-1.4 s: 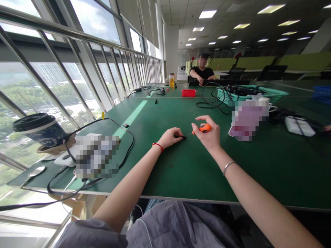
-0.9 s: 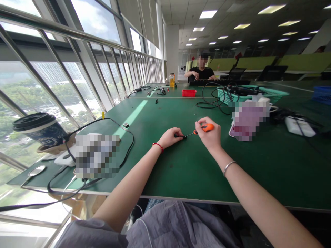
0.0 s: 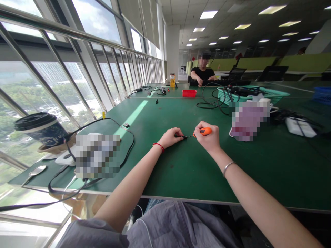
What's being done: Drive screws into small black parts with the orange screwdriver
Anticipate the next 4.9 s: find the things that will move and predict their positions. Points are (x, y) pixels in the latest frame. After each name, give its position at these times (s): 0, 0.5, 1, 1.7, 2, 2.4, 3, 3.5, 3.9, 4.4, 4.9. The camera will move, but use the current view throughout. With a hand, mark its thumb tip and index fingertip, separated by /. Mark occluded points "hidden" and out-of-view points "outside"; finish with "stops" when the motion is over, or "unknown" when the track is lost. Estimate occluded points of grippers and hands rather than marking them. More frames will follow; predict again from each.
right hand: (196, 129)/(200, 135) (197, 129)/(199, 134) (198, 128)/(200, 134) (195, 125)/(197, 124) (194, 126)/(200, 117) (196, 126)/(202, 115) (197, 125)/(200, 119) (196, 125)/(198, 121) (194, 126)/(203, 111) (194, 126)/(203, 113) (194, 126)/(201, 113)

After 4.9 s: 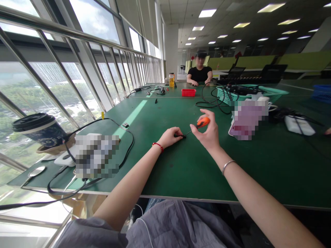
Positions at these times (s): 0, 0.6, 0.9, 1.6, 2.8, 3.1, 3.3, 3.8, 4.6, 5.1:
orange screwdriver: (199, 125) (199, 127) (199, 130) (202, 118) (186, 132) (187, 127) (187, 128) (187, 130) (196, 125) (194, 126)
small black part: (183, 136) (182, 136) (182, 136) (182, 136) (183, 133) (183, 135) (184, 135) (184, 135) (152, 126) (141, 129)
left hand: (182, 138)/(181, 138) (182, 138)/(181, 138) (182, 138)/(181, 138) (182, 138)/(181, 137) (182, 136)/(182, 135) (181, 134)/(181, 133) (182, 135)/(182, 134) (183, 138)/(183, 137) (153, 129)/(153, 129) (140, 128)/(138, 128)
right hand: (192, 126)/(199, 113) (194, 125)/(199, 115) (194, 125)/(194, 122) (201, 119)/(197, 119) (186, 137)/(185, 135) (186, 136)/(185, 132) (187, 135)/(186, 133) (187, 137)/(186, 136) (195, 128)/(194, 130) (194, 129)/(193, 131)

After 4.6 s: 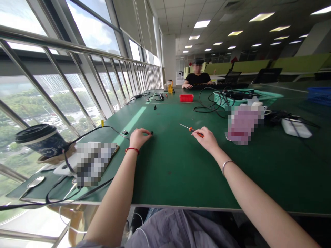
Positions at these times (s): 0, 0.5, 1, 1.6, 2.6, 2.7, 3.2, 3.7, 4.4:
small black part: (151, 133) (140, 136) (141, 136) (141, 136) (183, 142) stops
left hand: (152, 136)/(151, 136) (140, 135)/(137, 135) (141, 136)/(139, 136) (141, 137)/(139, 137) (181, 144)/(182, 142) stops
right hand: (193, 134)/(192, 136) (192, 135)/(191, 137) (192, 135)/(191, 139) (192, 136)/(190, 139) (197, 126)/(198, 129) (195, 127)/(197, 130) (191, 129)/(193, 131) stops

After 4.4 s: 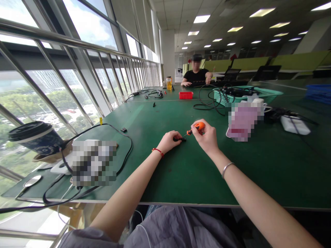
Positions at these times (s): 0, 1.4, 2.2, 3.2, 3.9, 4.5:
right hand: (192, 127)/(194, 129) (190, 129)/(191, 125) (186, 132)/(189, 123) (195, 131)/(196, 136) (191, 127)/(193, 130) (194, 128)/(195, 126)

